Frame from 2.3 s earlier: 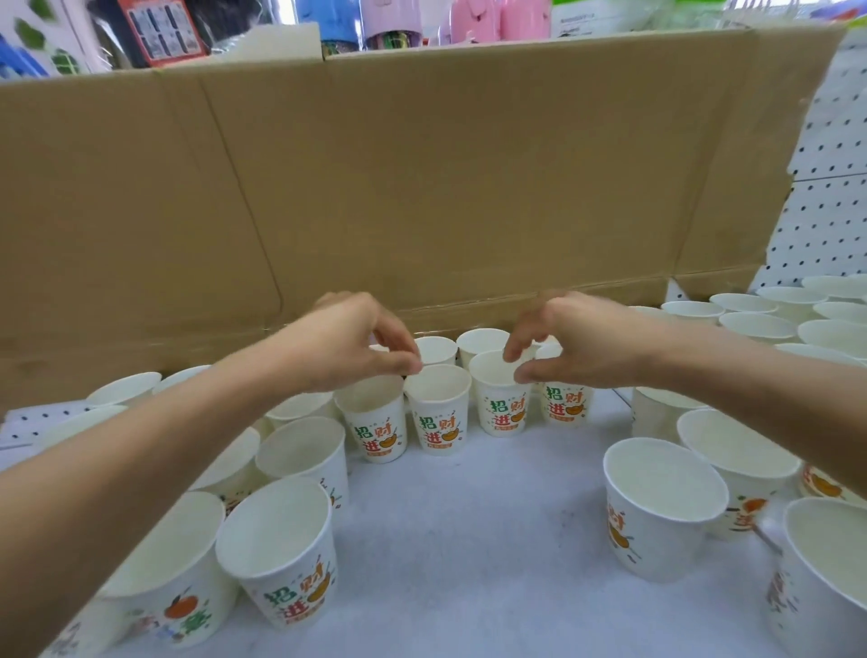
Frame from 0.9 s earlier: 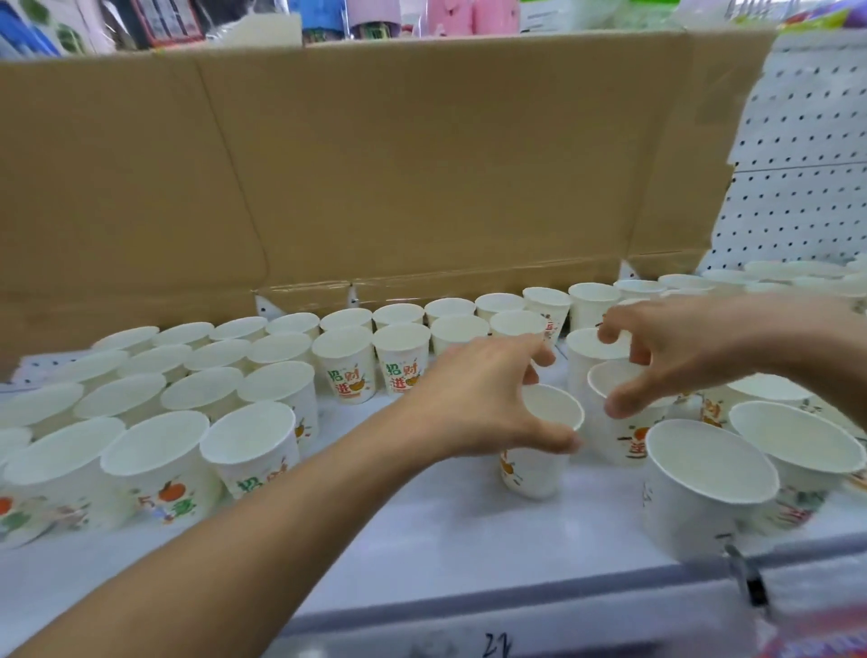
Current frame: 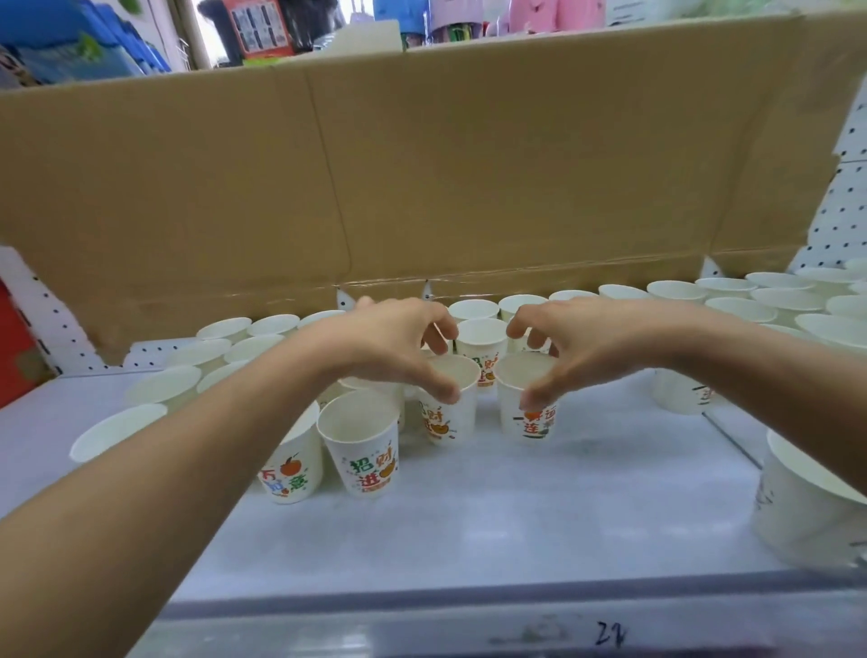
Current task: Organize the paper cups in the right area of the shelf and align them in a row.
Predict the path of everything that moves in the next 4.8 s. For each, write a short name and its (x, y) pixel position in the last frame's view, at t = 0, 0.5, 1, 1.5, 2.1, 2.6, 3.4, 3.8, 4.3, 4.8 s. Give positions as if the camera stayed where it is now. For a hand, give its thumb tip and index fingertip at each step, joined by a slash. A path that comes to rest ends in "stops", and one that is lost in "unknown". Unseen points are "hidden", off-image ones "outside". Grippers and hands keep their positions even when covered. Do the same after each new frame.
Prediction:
white paper cup with green and red lettering: (448, 397) (445, 397) (440, 393) (428, 395) (456, 383) stops
white paper cup with orange lettering: (526, 396) (513, 393) (504, 388) (501, 388) (506, 381) stops
white paper cup with orange lettering: (813, 502) (813, 502) (813, 502) (813, 502) (790, 466) (621, 465) (471, 441) (462, 439) (447, 440) (448, 443)
white paper cup with green and red lettering: hidden hidden hidden hidden outside outside (743, 457) (710, 436) (531, 437) (515, 437)
left hand: (470, 393)/(461, 339) (472, 381)/(445, 336) (450, 378)/(446, 367) (459, 382)/(457, 352) outside/(858, 376) (733, 493)/(685, 392) (514, 445)/(507, 432) (478, 435)/(489, 429) (448, 436)/(460, 434) (522, 440)/(509, 407)
right hand: (514, 404)/(506, 334) (498, 392)/(494, 321) (485, 387)/(488, 327) (493, 365)/(499, 317) outside outside (736, 415)/(723, 429) (724, 430)/(742, 450) (569, 443)/(563, 442) (594, 434)/(573, 388)

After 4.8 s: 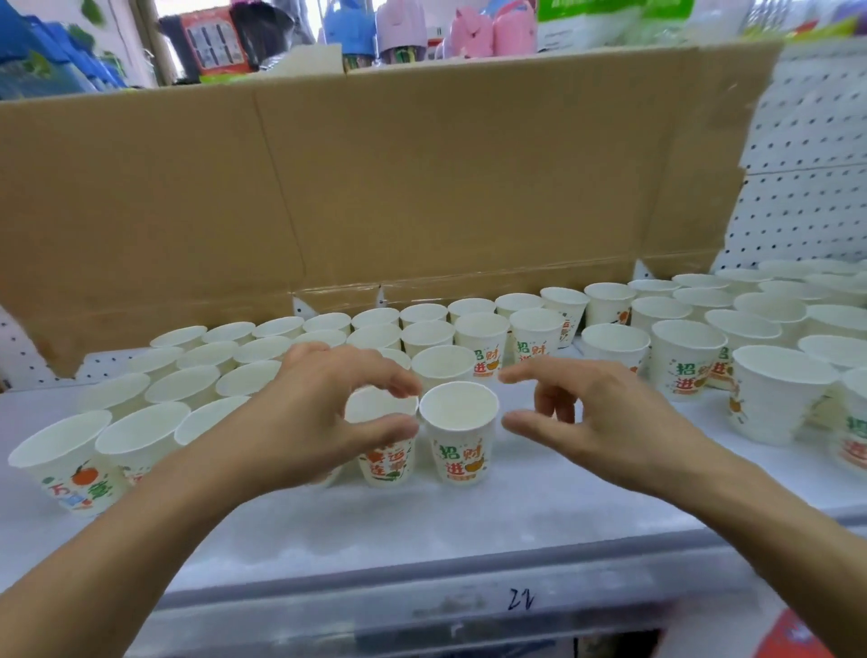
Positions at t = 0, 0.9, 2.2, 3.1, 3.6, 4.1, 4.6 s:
white paper cup with orange lettering: (383, 434) (411, 435) stops
white paper cup with orange lettering: (615, 347) (569, 369) (531, 365) stops
white paper cup with green and red lettering: (685, 357) (656, 352) (576, 356) stops
white paper cup with orange lettering: (564, 313) (564, 313) (573, 310) (579, 313) (579, 313) (587, 324) (587, 324)
white paper cup with printed lettering: (608, 303) (608, 303) (618, 302) (623, 304) (621, 302) (625, 319) (625, 319)
left hand: (432, 423)/(429, 397) (566, 350)/(570, 346) (580, 290)/(582, 287) (592, 295)/(589, 293) (583, 307)/(585, 295) (690, 309)/(657, 294) (694, 331)/(674, 291)
right hand: (504, 418)/(491, 379) (656, 338)/(658, 347) (620, 286)/(617, 291) (626, 299)/(638, 294) (621, 303)/(628, 298) (713, 302)/(732, 294) (709, 334)/(713, 310)

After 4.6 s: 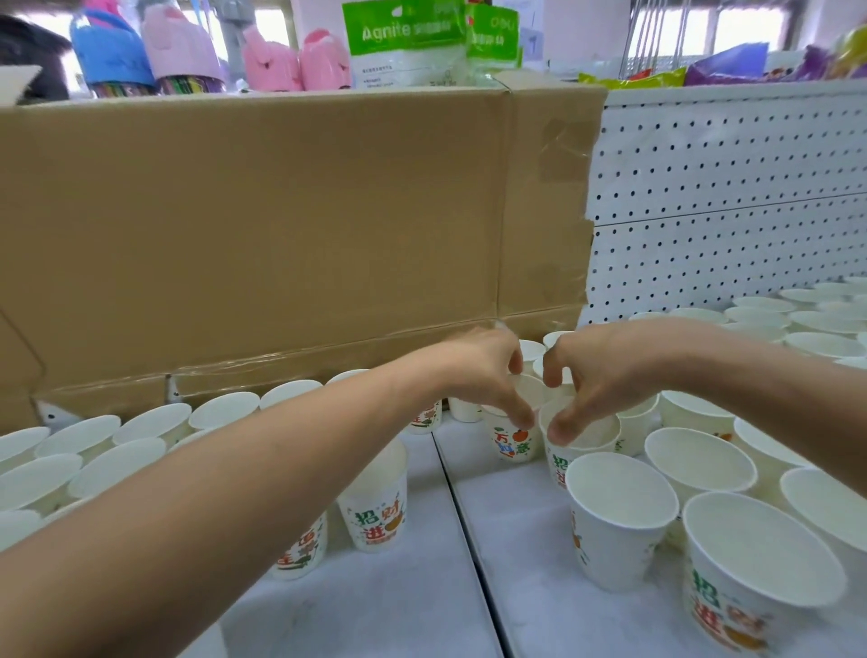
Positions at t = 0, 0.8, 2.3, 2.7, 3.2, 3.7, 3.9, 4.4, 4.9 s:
white paper cup with green and red lettering: (164, 642) (164, 642) (164, 642) (164, 642) (164, 642) (164, 642) (164, 642) (164, 642) outside
white paper cup with green and red lettering: (618, 520) (618, 520) (615, 519) (585, 538) (488, 565) outside outside outside outside
white paper cup with green and red lettering: (756, 577) (756, 577) (740, 567) (739, 566) (712, 587) (442, 595) (442, 605) (399, 594) (387, 582)
white paper cup with orange fruit print: (515, 423) (434, 436) (425, 419) stops
white paper cup with green and red lettering: (583, 442) (559, 433) (488, 402) stops
left hand: (536, 424)/(522, 367) (464, 429)/(428, 393) (685, 550)/(644, 435) (664, 562)/(596, 445) (564, 598)/(496, 469) outside/(352, 543) outside/(309, 530) (298, 642)/(272, 533) outside/(158, 612)
right hand: (541, 440)/(557, 394) (550, 443)/(570, 436) (709, 531)/(650, 465) outside/(685, 472) (736, 654)/(678, 486) outside/(435, 513) outside/(423, 482) (366, 623)/(388, 478) (360, 612)/(390, 466)

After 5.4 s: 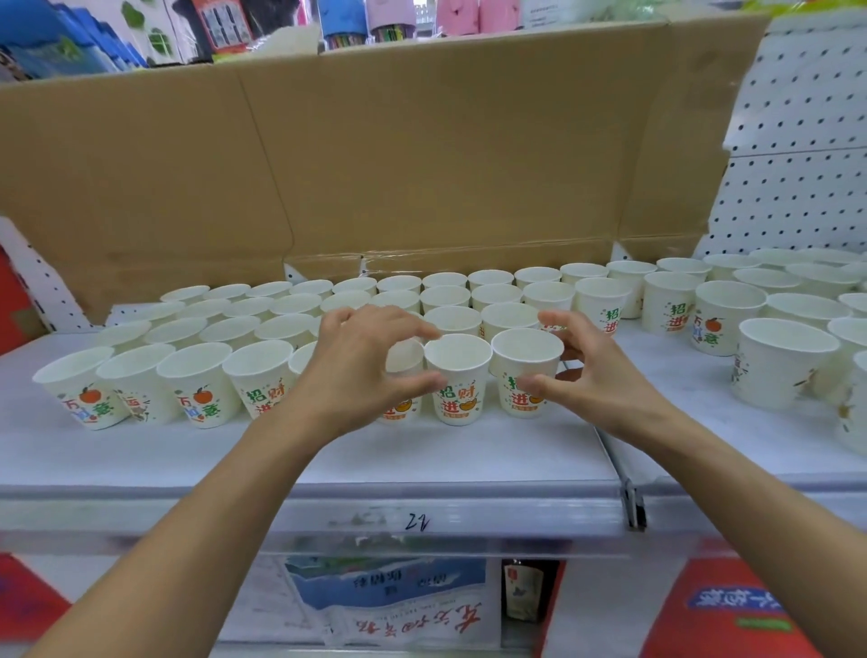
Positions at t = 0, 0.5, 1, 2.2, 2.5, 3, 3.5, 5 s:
white paper cup with green and red lettering: (458, 377) (537, 361) stops
white paper cup with orange lettering: (780, 361) (780, 361) (780, 361) (614, 349) (608, 349) (578, 333) (580, 332) (585, 315)
white paper cup with green and red lettering: outside outside outside (686, 353) (682, 354) (632, 335) (635, 331) hidden
white paper cup with orange lettering: hidden hidden hidden outside outside outside outside (700, 366)
white paper cup with orange lettering: hidden hidden hidden outside outside outside outside (817, 371)
left hand: (450, 374)/(446, 332) (499, 365)/(492, 323) (722, 292)/(720, 268) (630, 352)/(636, 302) (655, 341)/(607, 298) (601, 336)/(582, 289) (616, 326)/(592, 285) (731, 360)/(665, 304)
right hand: (517, 378)/(536, 308) (563, 380)/(566, 322) (801, 283)/(781, 269) (668, 351)/(648, 288) (687, 355)/(655, 279) (627, 329)/(629, 267) (625, 326)/(639, 256) (795, 380)/(791, 295)

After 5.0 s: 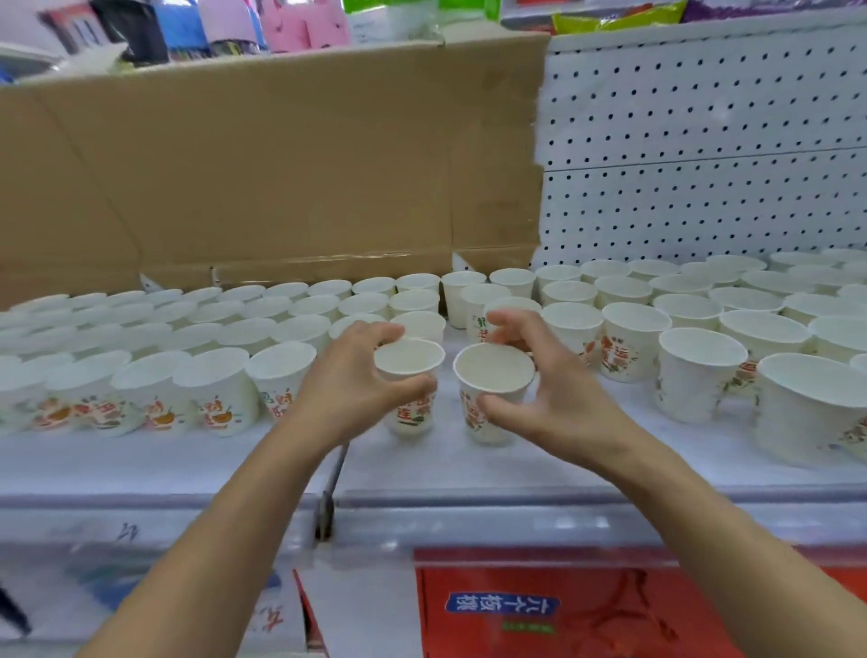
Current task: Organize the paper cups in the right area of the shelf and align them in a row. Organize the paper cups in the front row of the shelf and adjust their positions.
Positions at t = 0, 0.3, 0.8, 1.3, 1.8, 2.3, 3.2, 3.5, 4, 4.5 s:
white paper cup with orange lettering: (409, 384) (380, 390) (357, 388) (348, 388) stops
white paper cup with orange lettering: (492, 391) (450, 391) (423, 387) (420, 382) stops
left hand: (439, 378)/(408, 322) (412, 381)/(381, 323) (374, 372)/(363, 324) (370, 381)/(359, 333) (358, 372)/(349, 339) (441, 285)/(458, 270) (433, 264)/(449, 266) (465, 267)/(473, 270) (480, 277)/(481, 279) (465, 312)/(468, 308)
right hand: (473, 400)/(482, 317) (428, 406)/(451, 312) (408, 390)/(432, 317) (393, 395)/(425, 318) (390, 392)/(412, 329) (494, 315)/(490, 292) (499, 271)/(485, 272) (497, 279)/(498, 275) (515, 277)/(508, 274) (500, 349)/(475, 304)

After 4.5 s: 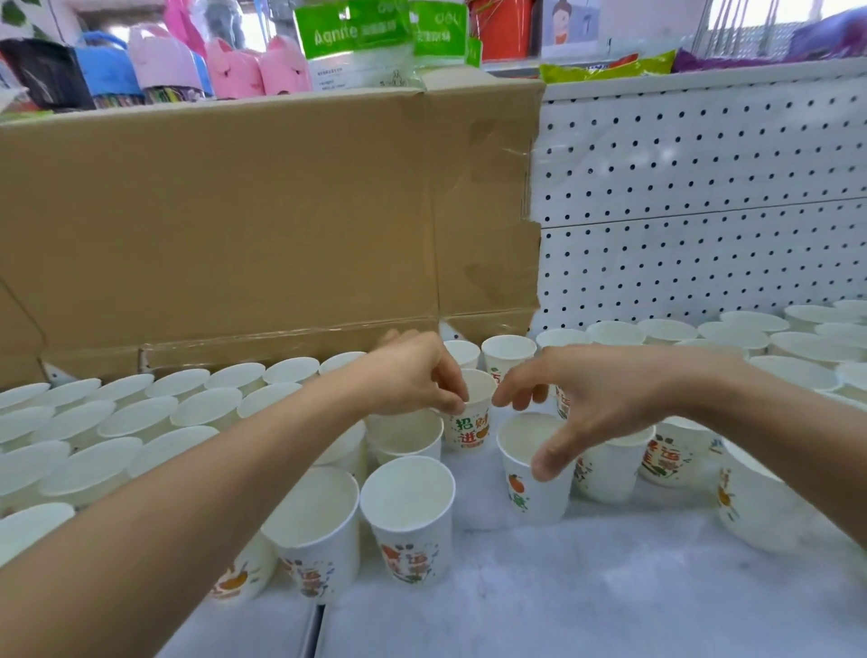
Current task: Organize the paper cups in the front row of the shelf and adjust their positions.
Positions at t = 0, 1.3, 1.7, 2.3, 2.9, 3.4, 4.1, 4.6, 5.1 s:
white paper cup with orange fruit print: (536, 465) (490, 457) (490, 457) (490, 457) hidden hidden hidden hidden hidden
white paper cup with orange lettering: (614, 464) (614, 464) (618, 449) (621, 549) outside outside outside outside outside
white paper cup with green and red lettering: (763, 502) (763, 502) (796, 504) (765, 552) outside outside outside outside outside
left hand: (466, 404)/(468, 397) (500, 445)/(517, 428) (672, 461)/(584, 353) (689, 509)/(600, 455) outside outside outside outside outside
right hand: (526, 474)/(482, 402) (558, 446)/(526, 418) (748, 476)/(808, 387) (720, 508)/(719, 410) outside/(182, 587) outside outside outside outside

